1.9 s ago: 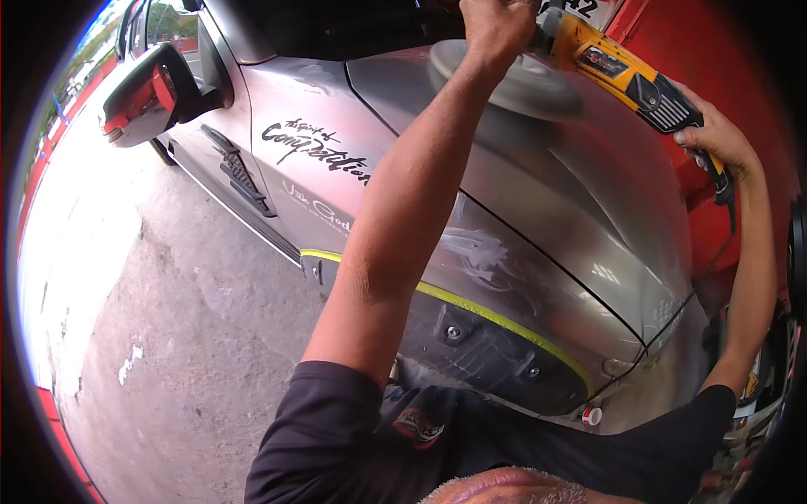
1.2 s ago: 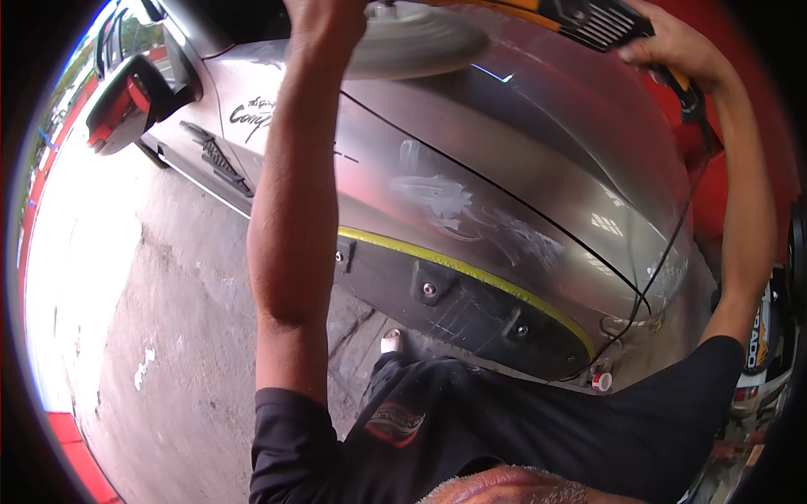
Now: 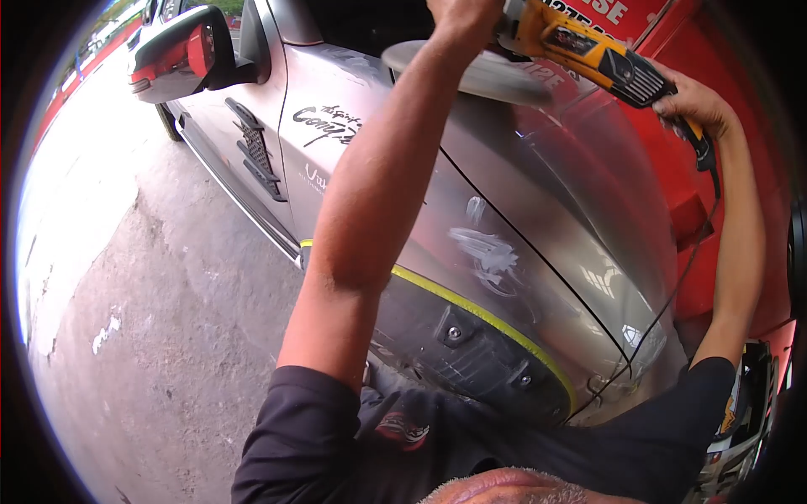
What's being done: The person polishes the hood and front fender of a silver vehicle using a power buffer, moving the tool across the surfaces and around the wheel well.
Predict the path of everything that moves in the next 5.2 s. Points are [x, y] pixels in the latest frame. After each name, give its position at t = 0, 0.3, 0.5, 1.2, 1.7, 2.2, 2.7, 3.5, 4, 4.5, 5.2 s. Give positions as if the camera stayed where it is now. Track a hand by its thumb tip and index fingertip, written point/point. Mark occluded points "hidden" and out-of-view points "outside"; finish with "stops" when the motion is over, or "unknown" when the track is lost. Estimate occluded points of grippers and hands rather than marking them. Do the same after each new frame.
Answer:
yellow corded power buffer: [561, 40] [581, 70] [645, 131] [674, 221] [518, 65] [607, 138] [424, 24] [407, 50] [512, 144] [692, 289] [679, 252]
left hand: outside outside [611, 54]/[601, 47] [671, 161]/[658, 147] outside [537, 40]/[533, 22] outside outside [488, 13]/outside [705, 244]/[697, 231] [681, 191]/[676, 175]
right hand: [656, 111]/[633, 60] [669, 136]/[649, 82] [701, 210]/[687, 152] [705, 310]/[712, 239] [642, 163]/[629, 83] [685, 261]/[685, 173] [565, 83]/[552, 15] [534, 81]/[515, 15] [646, 217]/[642, 135] [693, 373]/[710, 329] [695, 348]/[714, 296]

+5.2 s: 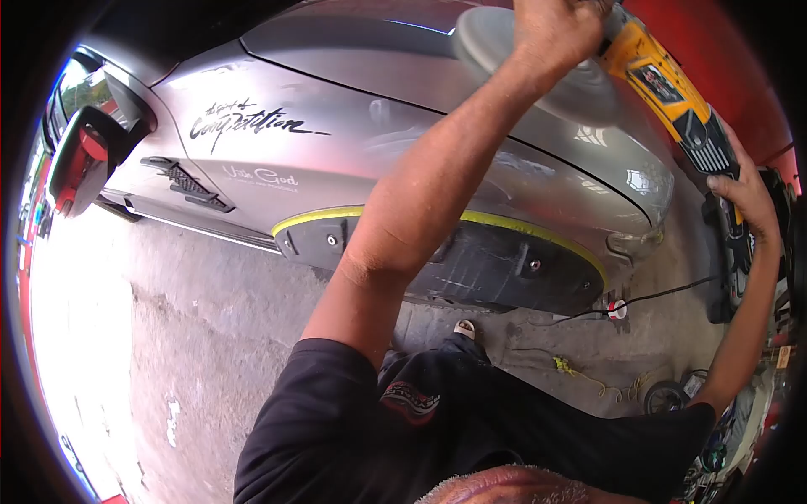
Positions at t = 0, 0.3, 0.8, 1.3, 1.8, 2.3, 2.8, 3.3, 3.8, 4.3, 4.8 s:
yellow corded power buffer: [643, 71] [518, 0] outside [693, 125] [709, 157] [527, 13] [495, 35] [702, 184] [714, 215] [600, 206] [618, 245]
left hand: outside outside outside [684, 72]/[676, 61] [706, 116]/[700, 106] outside outside [694, 97]/[690, 81] [729, 154]/[721, 144] [465, 64]/[451, 34] [539, 150]/[528, 118]
right hand: [711, 183]/[709, 118] [644, 88]/[625, 9] [623, 80]/[598, 10] [715, 207]/[720, 168] [727, 236]/[732, 196] [638, 114]/[617, 31] [572, 220]/[595, 110] [694, 280]/[707, 234] [696, 301]/[711, 266] [579, 348]/[646, 268] [593, 382]/[638, 296]

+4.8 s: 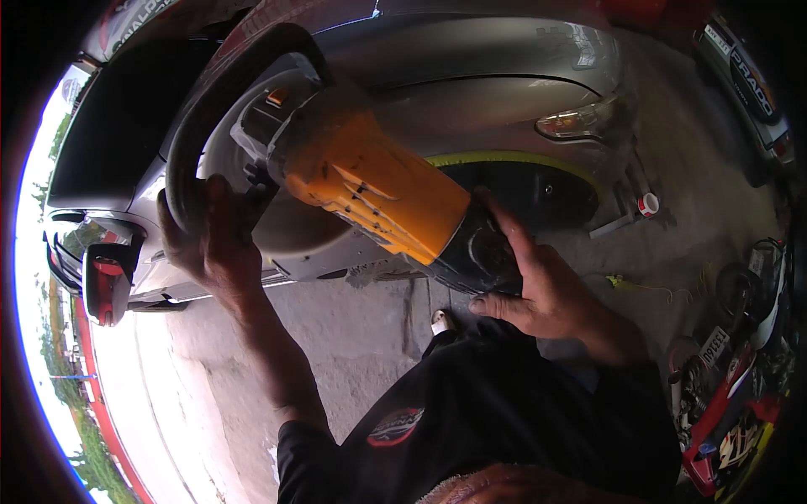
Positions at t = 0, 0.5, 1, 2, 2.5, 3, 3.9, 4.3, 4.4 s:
yellow corded power buffer: [347, 170] [633, 128] [662, 121] [225, 224] [299, 245] [244, 223] [270, 269] [406, 262] [387, 264]
left hand: [213, 181]/[200, 173] [582, 57]/[563, 47] [637, 64]/[617, 62] [163, 256]/[166, 251] [230, 298]/[217, 296] [188, 239]/[182, 234] [197, 286]/[187, 272] [312, 265]/[295, 259] [309, 270]/[288, 259]
right hand: [473, 309]/[487, 192] [660, 267]/[677, 190] [714, 247]/[718, 172] [383, 315]/[352, 193] [442, 354]/[447, 257] [391, 352]/[394, 232] [373, 380]/[386, 287] [463, 376]/[507, 302] [463, 379]/[509, 307]

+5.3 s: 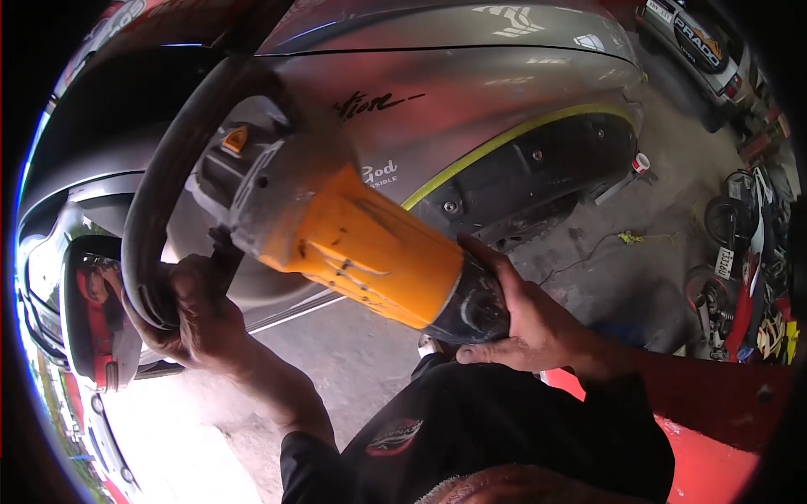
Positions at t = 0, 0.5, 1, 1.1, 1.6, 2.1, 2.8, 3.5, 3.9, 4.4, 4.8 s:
yellow corded power buffer: [322, 227] [571, 177] [600, 146] [575, 144] [481, 146] [601, 112] [538, 125] [383, 110] [180, 218] [368, 101] outside
left hand: [177, 277]/[147, 260] [515, 128]/[490, 112] [549, 80]/[525, 68] [490, 81]/[464, 71] [334, 130]/[296, 126] [545, 33]/[524, 26] [433, 96]/[409, 86] [201, 230]/[153, 215] [101, 348]/[88, 343] [176, 207]/[146, 208] unknown
right hand: [465, 353]/[471, 233] [615, 342]/[635, 244] [655, 323]/[665, 237] [642, 328]/[653, 225] [596, 332]/[607, 203] [688, 292]/[703, 204] [642, 331]/[668, 210] [624, 356]/[655, 148] [572, 412]/[608, 112] [626, 356]/[654, 145] [749, 147]/outside

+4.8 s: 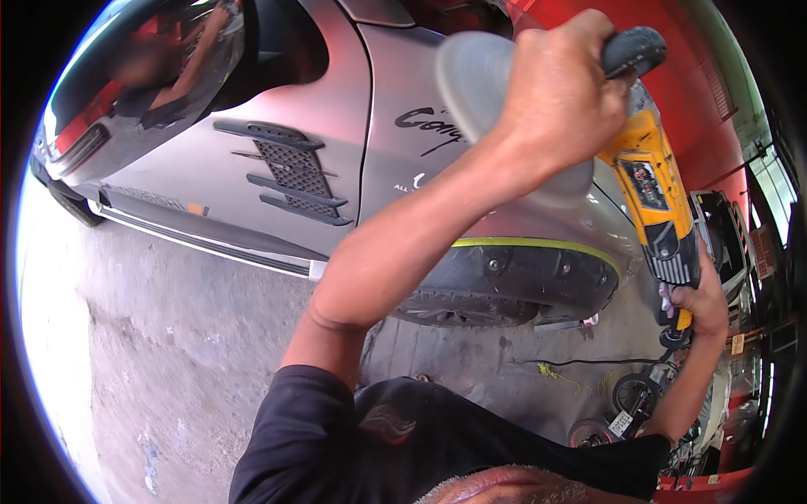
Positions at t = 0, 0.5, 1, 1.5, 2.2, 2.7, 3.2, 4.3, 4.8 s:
yellow corded power buffer: [630, 145] [601, 64] [600, 68] [616, 78] [648, 132] [634, 96] [649, 118] [584, 103] [560, 233]
left hand: [616, 73]/[607, 59] outside outside outside [640, 75]/[627, 59] [603, 30]/[596, 12] [634, 66]/[627, 52] [549, 10]/outside [536, 197]/[528, 179]
right hand: [672, 299]/[678, 229] [700, 211]/[681, 143] [701, 221]/[686, 146] [709, 223]/[690, 151] [709, 272]/[700, 209] [715, 223]/[700, 168] [712, 234]/[701, 183] [660, 243]/[666, 165] [555, 360]/[595, 301]

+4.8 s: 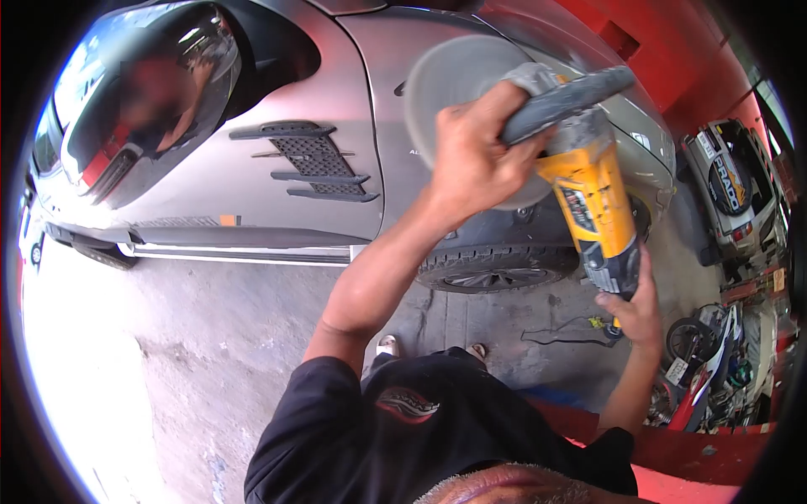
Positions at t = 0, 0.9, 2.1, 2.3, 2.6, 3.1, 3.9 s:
yellow corded power buffer: [577, 164] [541, 184] [405, 223] [455, 239] [419, 237] [431, 247] [431, 250]
left hand: [543, 129]/[530, 113] [513, 139]/[494, 118] [378, 239]/[378, 210] [447, 233]/[470, 227] [417, 248]/[428, 240] [435, 253]/[458, 247] [432, 259]/[452, 262]
right hand: [598, 296]/[628, 232] [519, 311]/[562, 252] [357, 326]/[411, 297] [381, 312]/[432, 294] [366, 321]/[411, 297] [361, 313]/[406, 298] [359, 321]/[402, 297]

